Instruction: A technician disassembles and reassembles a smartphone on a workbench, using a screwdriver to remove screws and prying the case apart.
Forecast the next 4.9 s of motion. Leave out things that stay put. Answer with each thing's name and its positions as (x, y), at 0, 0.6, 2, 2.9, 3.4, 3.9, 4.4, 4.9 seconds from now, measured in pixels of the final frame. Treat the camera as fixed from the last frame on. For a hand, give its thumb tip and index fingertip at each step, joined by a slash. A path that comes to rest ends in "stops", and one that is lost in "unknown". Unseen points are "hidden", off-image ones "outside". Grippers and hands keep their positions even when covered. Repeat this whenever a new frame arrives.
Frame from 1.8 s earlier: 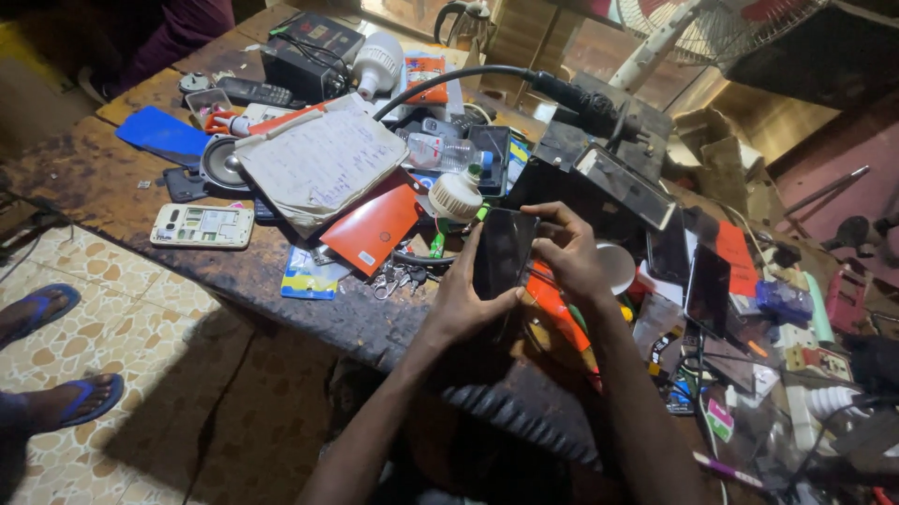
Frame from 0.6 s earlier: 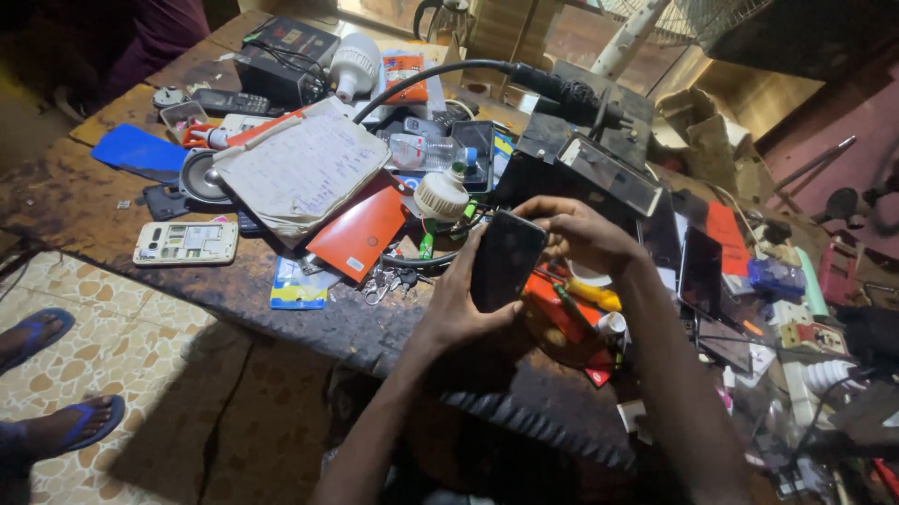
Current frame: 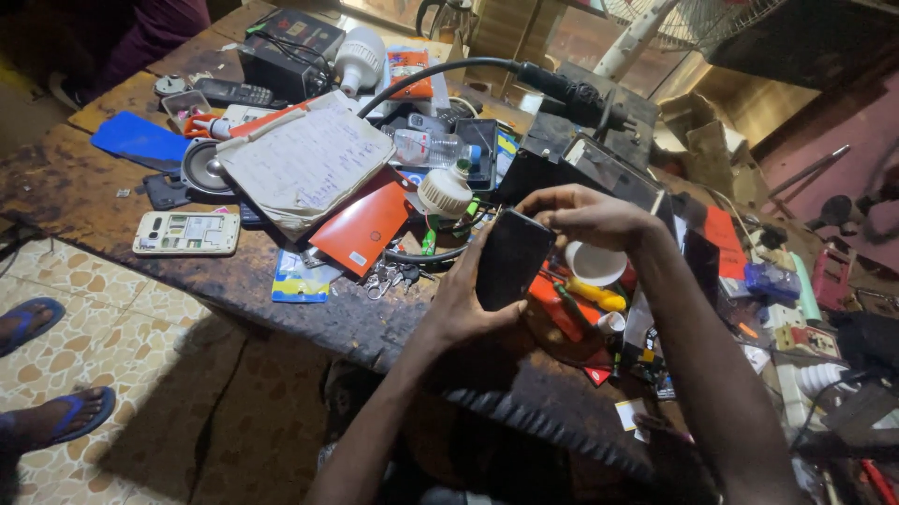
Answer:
black smartphone: (511, 260) (472, 247) (495, 263) (469, 253) (460, 244) (433, 235) (432, 235) (406, 233)
phone back cover: hidden hidden hidden (503, 265) (535, 254) (525, 292) (514, 279) (537, 299)
left hand: (526, 307)/(495, 216) (497, 255)/(455, 210) (525, 282)/(484, 212) (476, 246)/(490, 230) (439, 240)/(485, 236) (407, 234)/(448, 225) (406, 233)/(453, 217) (380, 234)/(431, 193)
right hand: (543, 221)/(516, 216) (484, 311)/(478, 251) (526, 213)/(506, 203) (517, 219)/(508, 202) (555, 218)/(546, 194) (550, 268)/(551, 244) (538, 267)/(542, 251) (567, 298)/(569, 277)

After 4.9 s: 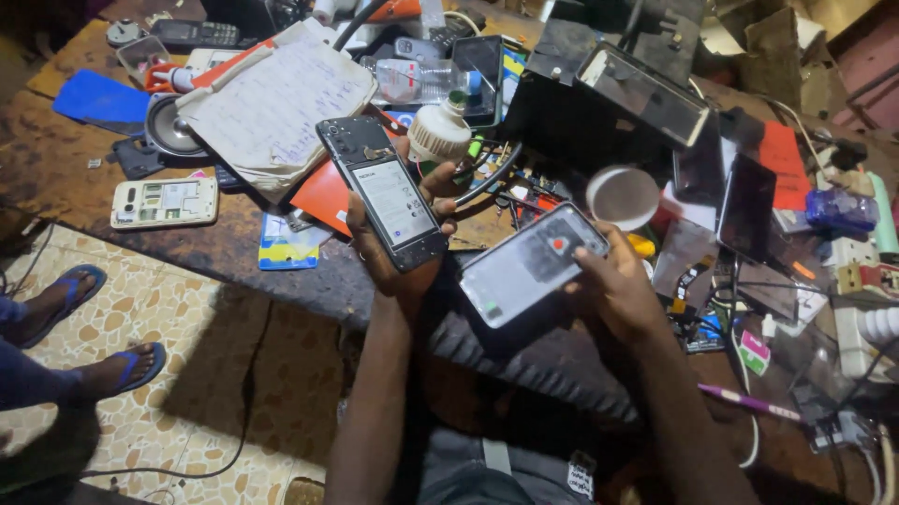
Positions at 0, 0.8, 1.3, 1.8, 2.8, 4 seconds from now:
black smartphone: (382, 192) (395, 196) (403, 190) (402, 189) (406, 185) (433, 182)
phone back cover: (532, 264) (641, 292) (590, 332) stops
green-handled screwdriver: (585, 252) (585, 252) (585, 252) (588, 250) (547, 233) (582, 250)
left hand: (350, 198)/(409, 142) (367, 197)/(428, 153) (382, 192)/(430, 152) (375, 190)/(434, 156) (379, 187)/(440, 153) (401, 179)/(469, 157)
right hand: (577, 253)/(580, 228) (695, 271)/(700, 253) (584, 265)/(589, 248) (600, 263)/(620, 260) (535, 241)/(560, 245) (575, 252)/(585, 232)

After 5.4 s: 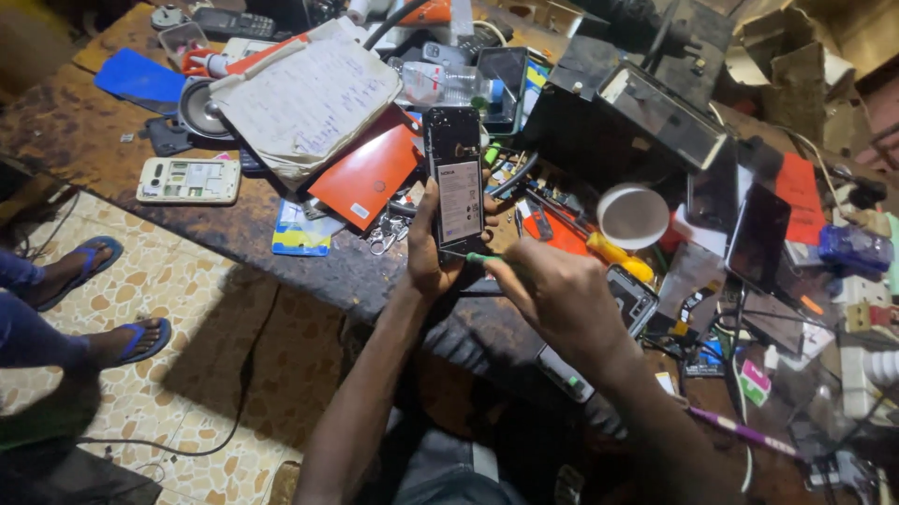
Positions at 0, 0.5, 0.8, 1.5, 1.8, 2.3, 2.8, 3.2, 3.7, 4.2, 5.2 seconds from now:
green-handled screwdriver: (485, 261) (488, 259) (494, 263) (494, 266) (493, 265) (502, 269) (506, 267) (511, 267) (508, 267) (511, 270) (542, 276)
left hand: (428, 184)/(484, 172) (428, 184)/(486, 175) (434, 188)/(489, 176) (437, 189)/(491, 177) (436, 187)/(491, 175) (437, 187)/(491, 177) (438, 188)/(490, 177) (438, 188)/(490, 177) (437, 188)/(489, 179) (445, 189)/(494, 180) (454, 197)/(480, 191)
right hand: (493, 265)/(503, 267) (499, 263)/(515, 262) (485, 277)/(494, 256) (496, 277)/(491, 257) (498, 277)/(492, 256) (510, 281)/(510, 259) (522, 291)/(507, 261) (523, 288)/(514, 262) (523, 290)/(512, 259) (522, 289)/(516, 263) (548, 287)/(555, 261)

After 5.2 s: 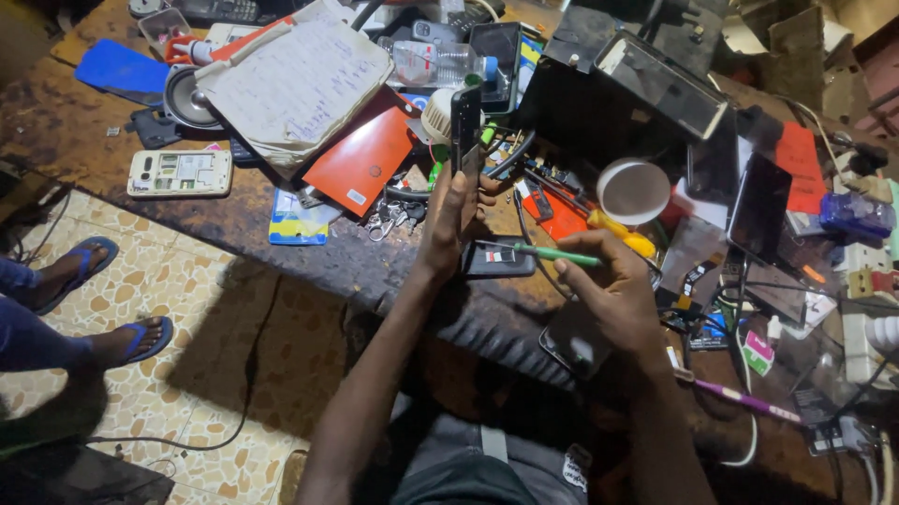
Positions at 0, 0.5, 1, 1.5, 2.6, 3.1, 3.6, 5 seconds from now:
black smartphone: (466, 161) (463, 158) (449, 160) (433, 161) (464, 166) (462, 169) (462, 170) (469, 169)
green-handled screwdriver: (546, 252) (489, 237) (497, 223) (501, 241) (482, 261) (484, 258) (488, 254) (503, 259)
left hand: (454, 175)/(480, 170) (460, 169)/(484, 169) (439, 163)/(480, 168) (408, 158)/(462, 143) (440, 166)/(488, 157) (436, 165)/(492, 156) (435, 166)/(490, 159) (446, 169)/(494, 162)
right hand: (552, 264)/(559, 238) (458, 245)/(465, 234) (468, 233)/(466, 232) (499, 263)/(501, 242) (494, 275)/(495, 266) (490, 255)/(498, 237) (499, 274)/(494, 270) (516, 268)/(524, 261)

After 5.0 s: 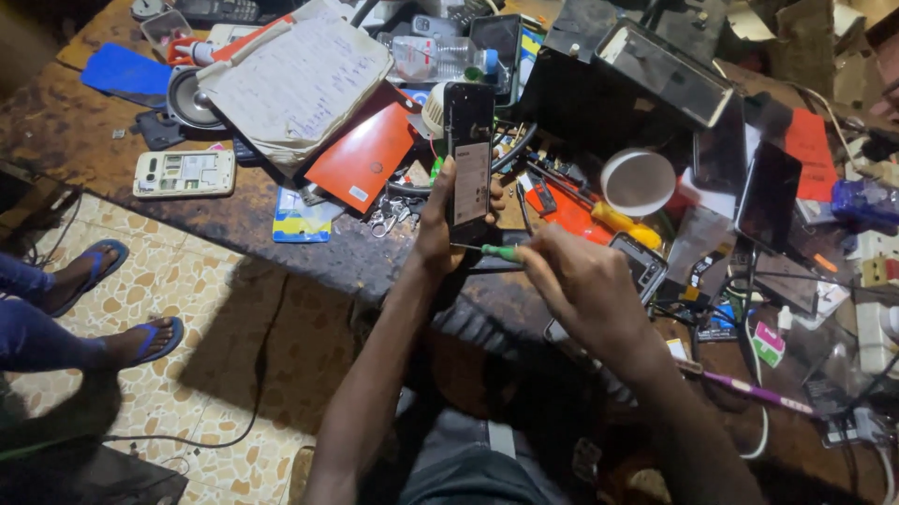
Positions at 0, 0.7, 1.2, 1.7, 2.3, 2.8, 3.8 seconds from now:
black smartphone: (469, 163) (473, 166) (470, 163) (466, 161) (462, 159) (454, 161) (506, 149)
green-handled screwdriver: (503, 252) (518, 254) (512, 258) (540, 254) (471, 244) (494, 257) (589, 164)
left hand: (445, 163)/(494, 156) (454, 166)/(499, 163) (454, 160)/(498, 173) (444, 160)/(488, 159) (437, 158)/(491, 156) (432, 158)/(482, 151) (532, 176)/(489, 128)
right hand: (517, 262)/(524, 254) (524, 269)/(531, 228) (527, 261)/(523, 265) (547, 260)/(551, 241) (461, 246)/(459, 229) (484, 236)/(485, 237) (551, 167)/(537, 170)

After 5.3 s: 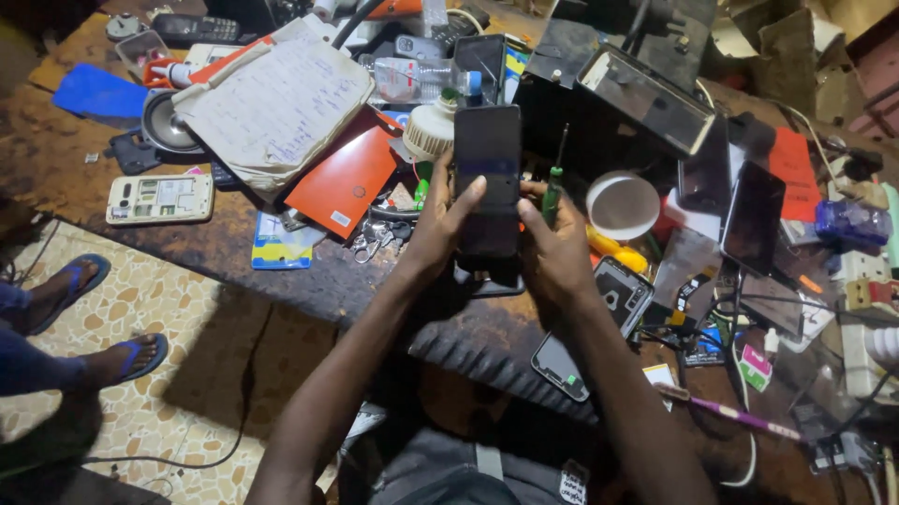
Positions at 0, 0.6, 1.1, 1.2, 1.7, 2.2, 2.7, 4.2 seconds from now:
black smartphone: (487, 182) (481, 185) (470, 194) (471, 196) (465, 201) (468, 200) (466, 200) (475, 207)
green-handled screwdriver: (552, 191) (552, 196) (530, 203) (527, 205) (516, 201) (517, 223) (526, 213) hidden
left hand: (486, 175)/(468, 138) (435, 153)/(479, 142) (419, 154)/(477, 152) (422, 153)/(484, 152) (417, 160)/(495, 170) (424, 161)/(491, 170) (423, 157)/(493, 166) (439, 162)/(500, 174)
right hand: (518, 202)/(516, 183) (508, 207)/(510, 186) (491, 230)/(499, 193) (466, 249)/(489, 191) (498, 211)/(479, 212) (461, 271)/(482, 219) (489, 223)/(500, 231) (483, 251)/(459, 217)

